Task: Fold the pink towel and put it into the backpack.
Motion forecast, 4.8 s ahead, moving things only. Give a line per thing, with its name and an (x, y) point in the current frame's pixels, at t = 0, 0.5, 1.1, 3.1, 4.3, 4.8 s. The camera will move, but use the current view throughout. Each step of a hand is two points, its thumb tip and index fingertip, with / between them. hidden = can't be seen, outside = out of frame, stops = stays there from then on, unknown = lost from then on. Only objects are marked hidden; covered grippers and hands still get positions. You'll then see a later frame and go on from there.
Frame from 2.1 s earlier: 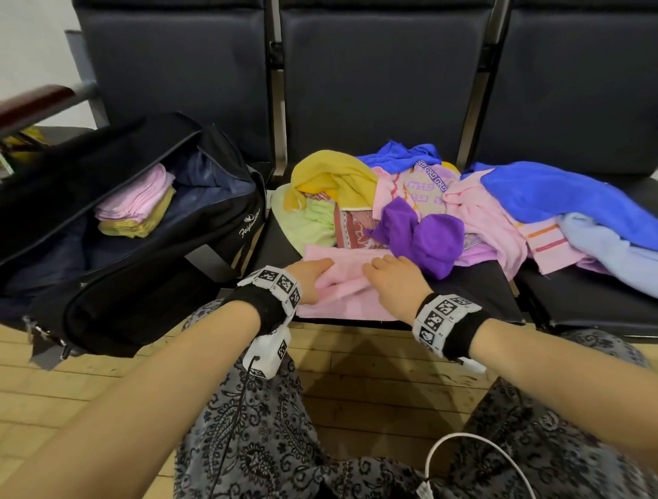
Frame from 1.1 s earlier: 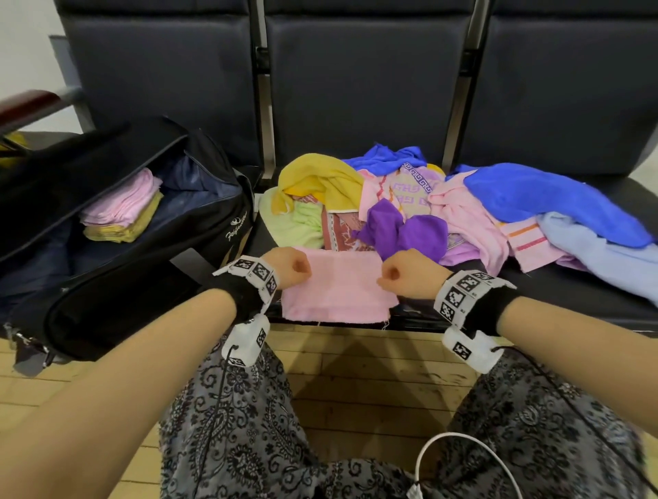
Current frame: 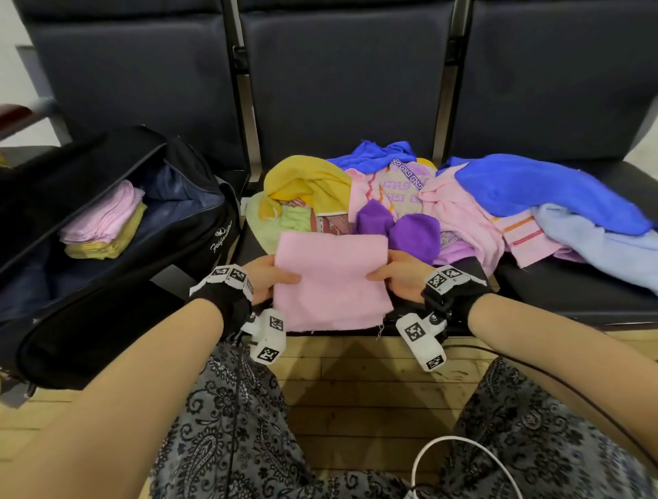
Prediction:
plain pink towel: (331, 281) (332, 303) (319, 301) (141, 216) (134, 209) (134, 209)
left hand: (302, 286)/(300, 271) (278, 289)/(297, 285) (310, 304)/(298, 295) outside (71, 139)/(58, 126) (285, 159)/(284, 148)
right hand: (371, 286)/(360, 267) (380, 265)/(368, 273) (311, 324)/(323, 279) (142, 218)/(167, 217) (148, 127)/(143, 126) (374, 138)/(371, 139)

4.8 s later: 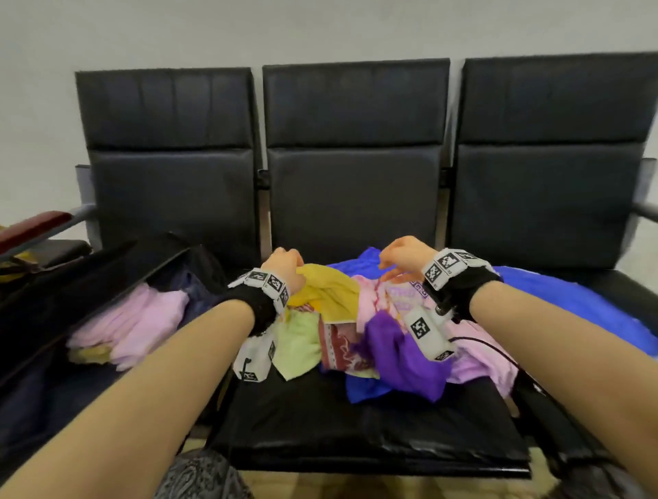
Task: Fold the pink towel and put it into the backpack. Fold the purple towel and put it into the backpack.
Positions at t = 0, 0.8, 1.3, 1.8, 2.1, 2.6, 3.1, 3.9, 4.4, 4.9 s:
purple towel: (403, 358) (414, 357) (407, 337) (391, 315) (370, 317) (371, 288) (372, 275) (361, 354) (357, 381) (357, 381)
left hand: (300, 276)/(299, 265) (381, 323)/(381, 291) (403, 299)/(392, 293) (307, 254)/(308, 247) (272, 246)/(272, 239) (273, 216)/(274, 216) (263, 165)/(262, 178) (297, 278)/(293, 304) (276, 397)/(266, 391) (283, 387)/(250, 388)
right hand: (383, 262)/(381, 263) (422, 322)/(415, 312) (425, 259)/(423, 258) (460, 238)/(453, 235) (450, 219)/(454, 222) (464, 202)/(468, 202) (492, 156)/(493, 177) (423, 275)/(424, 290) (441, 397)/(445, 392) (439, 395)/(444, 400)

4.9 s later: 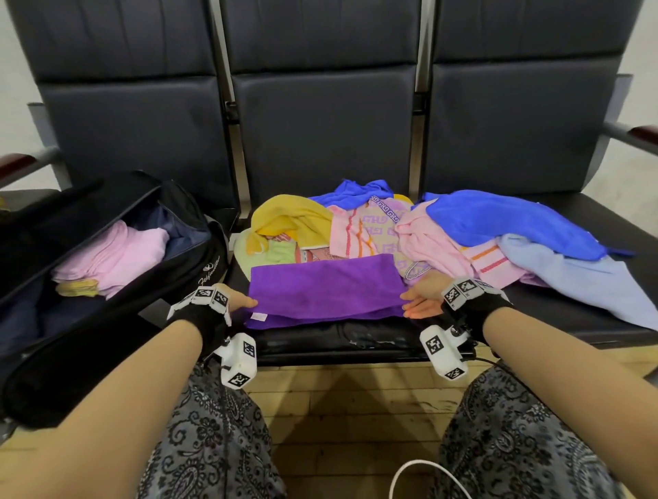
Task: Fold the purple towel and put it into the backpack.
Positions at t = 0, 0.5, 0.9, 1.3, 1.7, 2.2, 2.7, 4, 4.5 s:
purple towel: (326, 291) (327, 292) (325, 291) (324, 303) (312, 302) (347, 300) (364, 298) (366, 268) (366, 254)
left hand: (260, 303)/(231, 307) (251, 318)/(237, 321) (264, 321)/(243, 321) (249, 325)/(237, 329) (275, 295)/(269, 289) (356, 294)/(362, 288) (340, 309)/(332, 282) (329, 266)/(338, 287) (342, 239)/(345, 242)
right hand: (400, 300)/(404, 304) (405, 310)/(410, 313) (397, 314)/(415, 309) (398, 309)/(413, 301) (324, 286)/(321, 291) (349, 275)/(344, 275) (385, 295)/(377, 273) (383, 256)/(377, 256) (397, 233)/(385, 233)

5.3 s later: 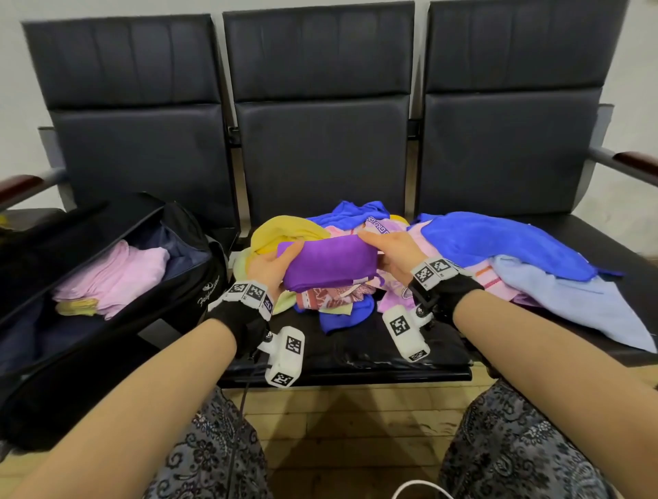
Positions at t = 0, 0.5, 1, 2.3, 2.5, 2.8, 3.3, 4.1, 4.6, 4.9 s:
purple towel: (329, 262) (334, 331) (337, 329) (327, 329) (325, 327) (328, 329) (326, 325) (323, 334) (298, 266) (240, 244)
left hand: (302, 240)/(297, 257) (308, 314)/(306, 319) (311, 345)/(315, 325) (309, 330)/(306, 316) (296, 336)/(311, 319) (312, 345)/(317, 334) (296, 346)/(301, 330) (311, 328)/(287, 326) (286, 253)/(282, 256) (228, 240)/(232, 241)
right hand: (359, 232)/(360, 238) (350, 314)/(359, 319) (355, 312)/(366, 321) (336, 341)/(329, 325) (350, 334)/(328, 319) (329, 325)/(327, 316) (332, 311)/(335, 311) (335, 364)/(322, 327) (320, 284)/(328, 318) (260, 232)/(249, 245)

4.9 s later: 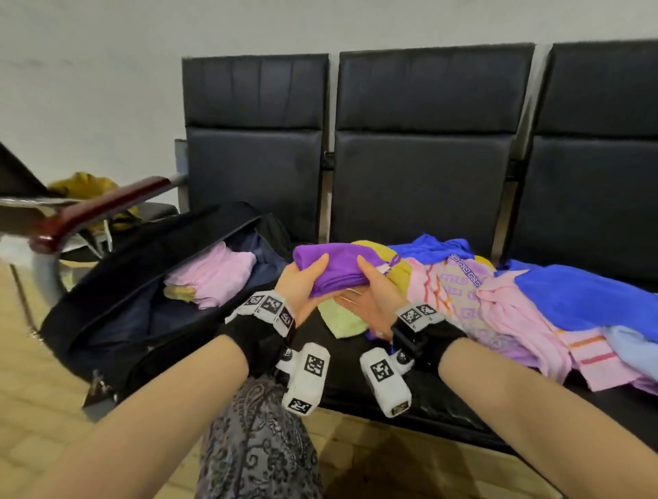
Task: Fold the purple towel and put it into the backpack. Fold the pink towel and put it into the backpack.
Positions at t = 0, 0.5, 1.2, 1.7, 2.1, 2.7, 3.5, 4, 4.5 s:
purple towel: (337, 265) (246, 232) (225, 265) (225, 267) (230, 264) stops
pink towel with stripes: (430, 287) (430, 287) (430, 287) (430, 287) (430, 287) (430, 287) (434, 293) (461, 267) (446, 249)
left hand: (329, 260)/(329, 261) (223, 239)/(215, 234) (205, 274)/(211, 272) (208, 273)/(210, 271) (228, 220)/(233, 226) (355, 248)/(360, 252) (432, 307)/(426, 303) (465, 255)/(468, 251) (414, 200)/(426, 196)
right hand: (357, 257)/(341, 267) (263, 221)/(265, 216) (239, 255)/(242, 253) (235, 245)/(247, 249) (269, 207)/(270, 208) (438, 242)/(441, 242) (482, 307)/(482, 306) (474, 285)/(478, 287) (518, 284)/(519, 283)

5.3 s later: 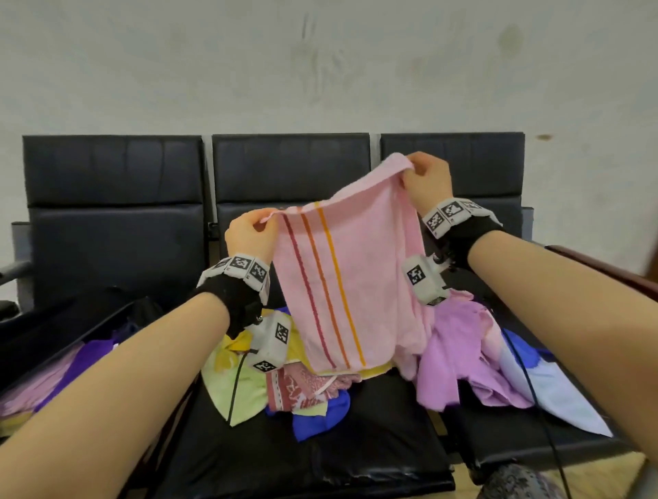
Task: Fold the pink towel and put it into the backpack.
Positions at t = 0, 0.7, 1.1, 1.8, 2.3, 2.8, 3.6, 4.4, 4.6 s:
pink towel with stripes: (350, 278) (290, 350) (283, 345) (266, 328) (292, 385) (291, 386) (309, 386) (313, 382) (314, 370)
left hand: (276, 217)/(275, 209) (268, 254)/(270, 271) (243, 247)/(246, 263) (220, 236)/(218, 247) (248, 287)/(253, 286) (261, 299)/(253, 319) (317, 318)/(325, 321) (320, 304)/(317, 300) (327, 300)/(310, 310)
right hand: (406, 172)/(393, 169) (312, 369)/(322, 370) (316, 415)/(326, 408) (324, 366)/(330, 366) (350, 307)/(350, 313) (342, 306)/(335, 308) (326, 315)/(314, 324) (331, 294)/(329, 309) (346, 261)/(342, 273)

